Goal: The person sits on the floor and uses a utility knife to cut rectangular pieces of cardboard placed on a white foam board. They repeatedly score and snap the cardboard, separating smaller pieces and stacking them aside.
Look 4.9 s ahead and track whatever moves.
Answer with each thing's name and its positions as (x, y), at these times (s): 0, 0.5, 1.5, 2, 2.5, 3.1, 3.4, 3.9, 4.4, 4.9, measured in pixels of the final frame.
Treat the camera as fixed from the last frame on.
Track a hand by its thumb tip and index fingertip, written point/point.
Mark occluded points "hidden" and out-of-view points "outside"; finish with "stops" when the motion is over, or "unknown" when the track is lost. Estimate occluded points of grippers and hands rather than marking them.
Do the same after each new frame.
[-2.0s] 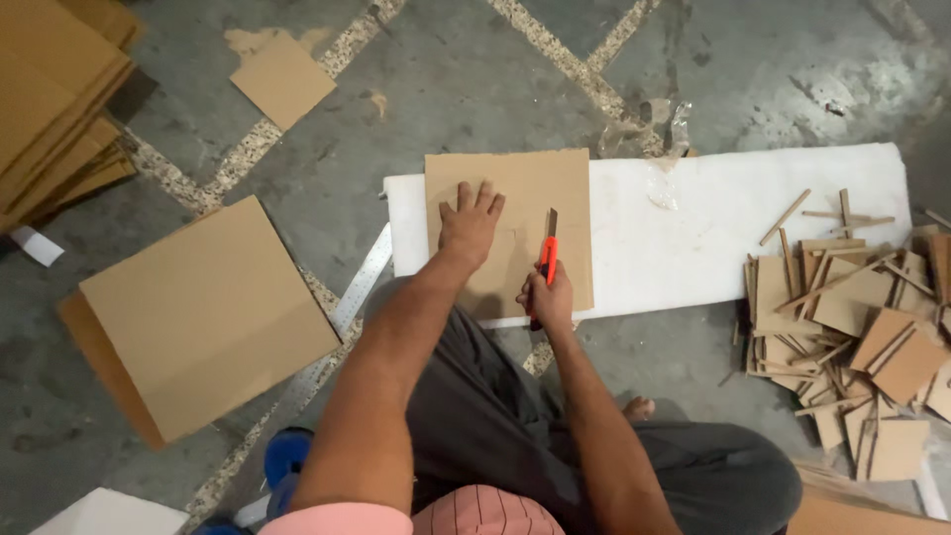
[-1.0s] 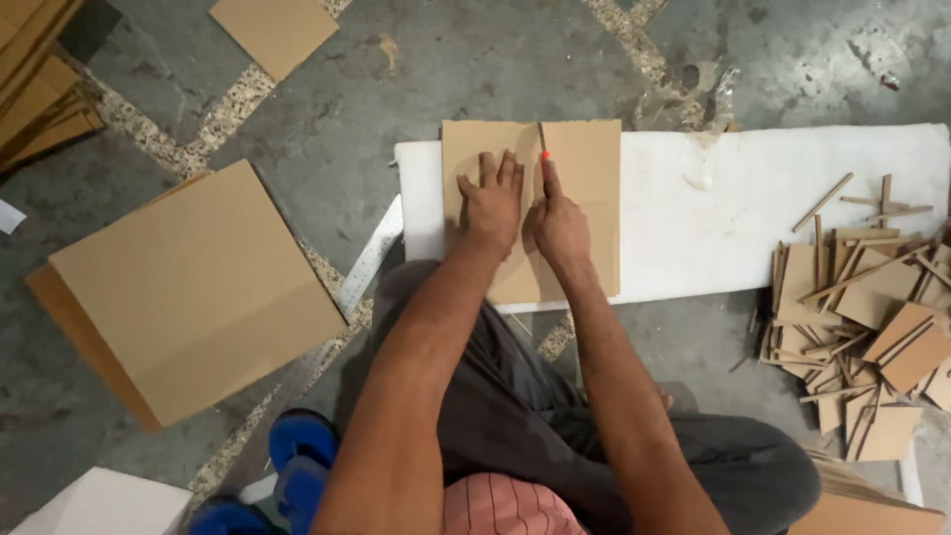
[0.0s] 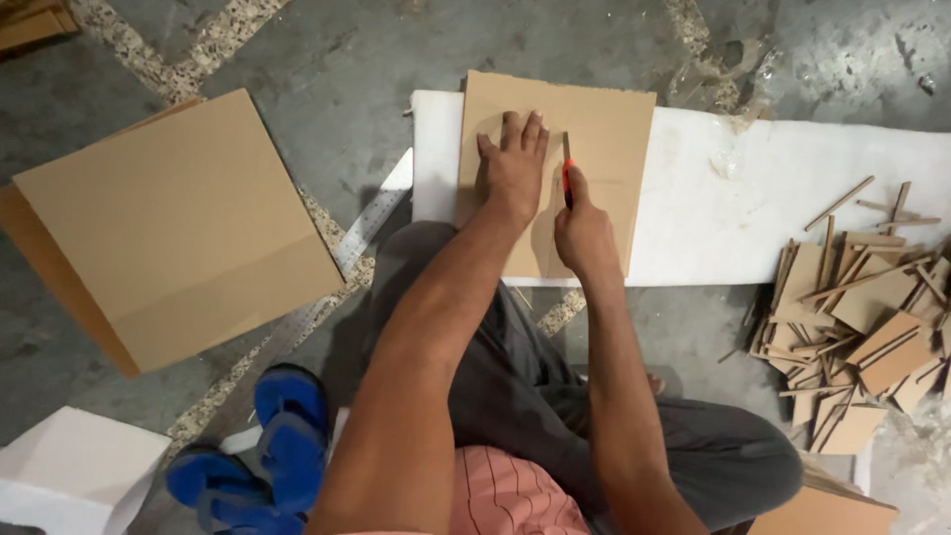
red utility knife: (568, 177) (560, 226) (572, 136) (573, 147) (565, 222) (584, 177) (571, 135) (573, 134) (567, 172) (564, 205)
right hand: (571, 213)/(574, 165) (568, 257)/(569, 212) (568, 169)/(582, 123) (579, 177)/(577, 128) (576, 244)/(569, 200) (578, 213)/(594, 166) (566, 170)/(583, 126) (580, 157)/(579, 115) (579, 195)/(566, 156) (573, 228)/(560, 193)

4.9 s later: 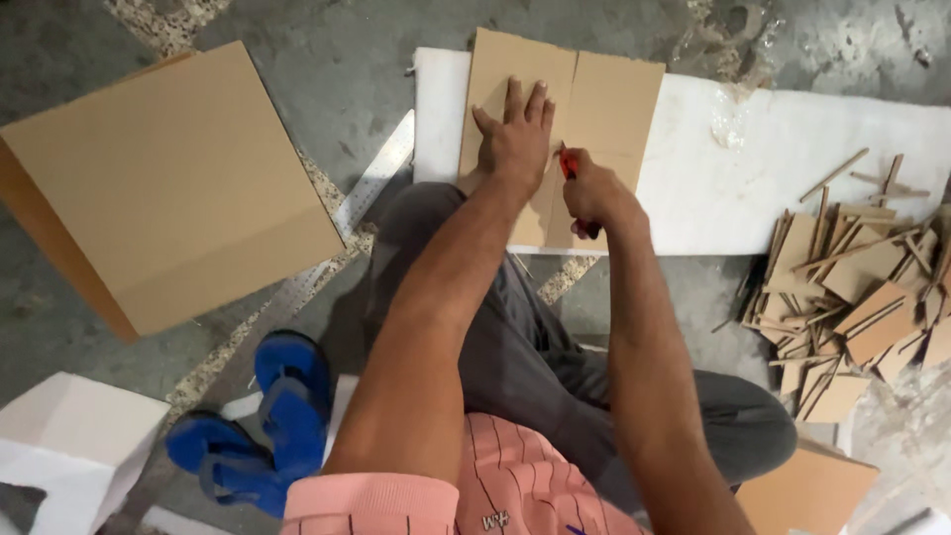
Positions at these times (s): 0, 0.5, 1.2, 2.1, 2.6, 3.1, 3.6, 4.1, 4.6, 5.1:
red utility knife: (571, 169) (566, 174) (645, 202) (634, 168) (538, 237) (509, 228) (553, 266) (562, 187) (554, 175) (554, 169)
scored square cardboard sheet: (557, 144) (557, 144) (550, 165) (547, 153) (551, 139) (545, 135) (541, 134) (546, 126) stops
left hand: (530, 153)/(547, 102) (537, 159)/(546, 108) (513, 211)/(545, 114) (497, 196)/(535, 107) (513, 141)/(514, 128) (501, 207)/(531, 128) (500, 203)/(531, 122) (502, 193)/(533, 128) (519, 149)/(533, 116) (518, 148)/(535, 109)
right hand: (580, 191)/(566, 158) (579, 183)/(562, 162) (634, 207)/(643, 197) (610, 181)/(612, 190) (543, 218)/(543, 206) (512, 212)/(503, 200) (539, 246)/(550, 235) (547, 223)/(568, 181) (543, 213)/(563, 169) (552, 208)/(562, 163)

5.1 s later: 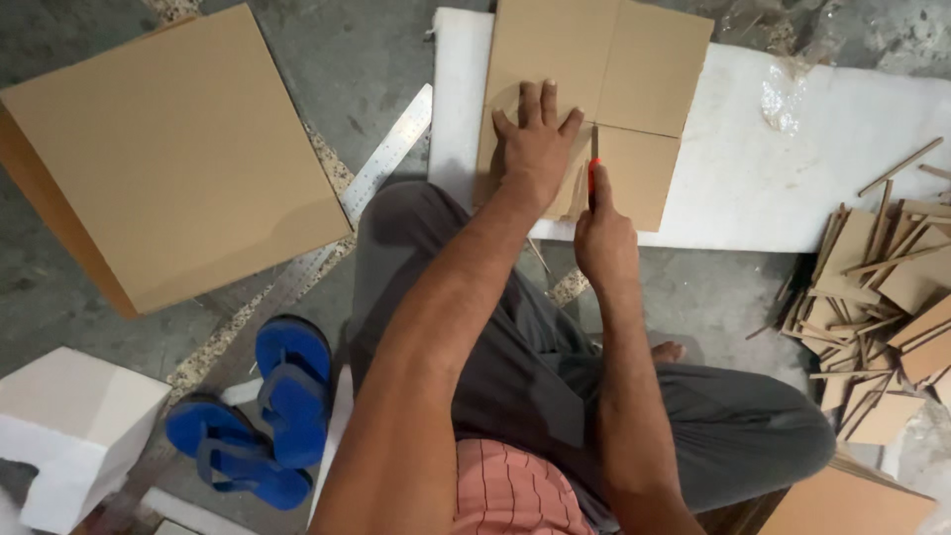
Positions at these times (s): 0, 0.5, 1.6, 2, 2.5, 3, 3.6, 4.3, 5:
red utility knife: (593, 172) (580, 210) (580, 296) (594, 195) (595, 178) (585, 234) (578, 299) (599, 186) (597, 203)
left hand: (555, 150)/(575, 109) (552, 153)/(571, 108) (554, 159)/(571, 127) (547, 180)/(572, 130) (554, 156)/(571, 124) (554, 157)/(573, 122) (547, 210)/(583, 127) stops
right hand: (588, 214)/(602, 167) (576, 249)/(591, 199) (573, 329)/(594, 281) (586, 232)/(605, 184) (591, 219)/(603, 171) (586, 277)/(595, 229) (582, 331)/(594, 283) (589, 226)/(608, 177) (605, 226)/(602, 184)

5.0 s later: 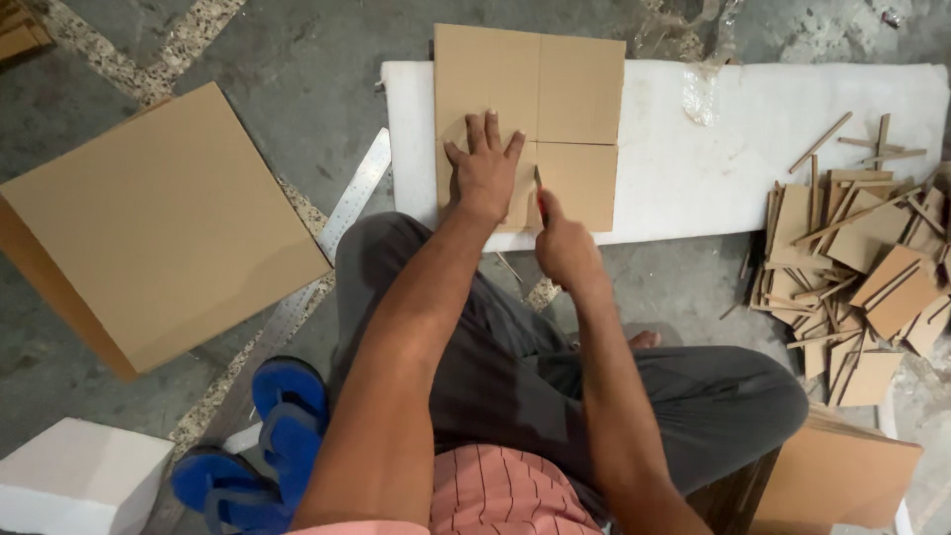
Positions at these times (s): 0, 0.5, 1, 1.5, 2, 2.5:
red utility knife: (541, 202) (540, 220) (540, 241) (538, 251) (536, 254) (536, 265)
right hand: (550, 222)/(543, 185) (549, 249)/(544, 214) (547, 270)/(544, 229) (546, 286)/(544, 247) (541, 289)/(542, 246) (541, 299)/(545, 252)

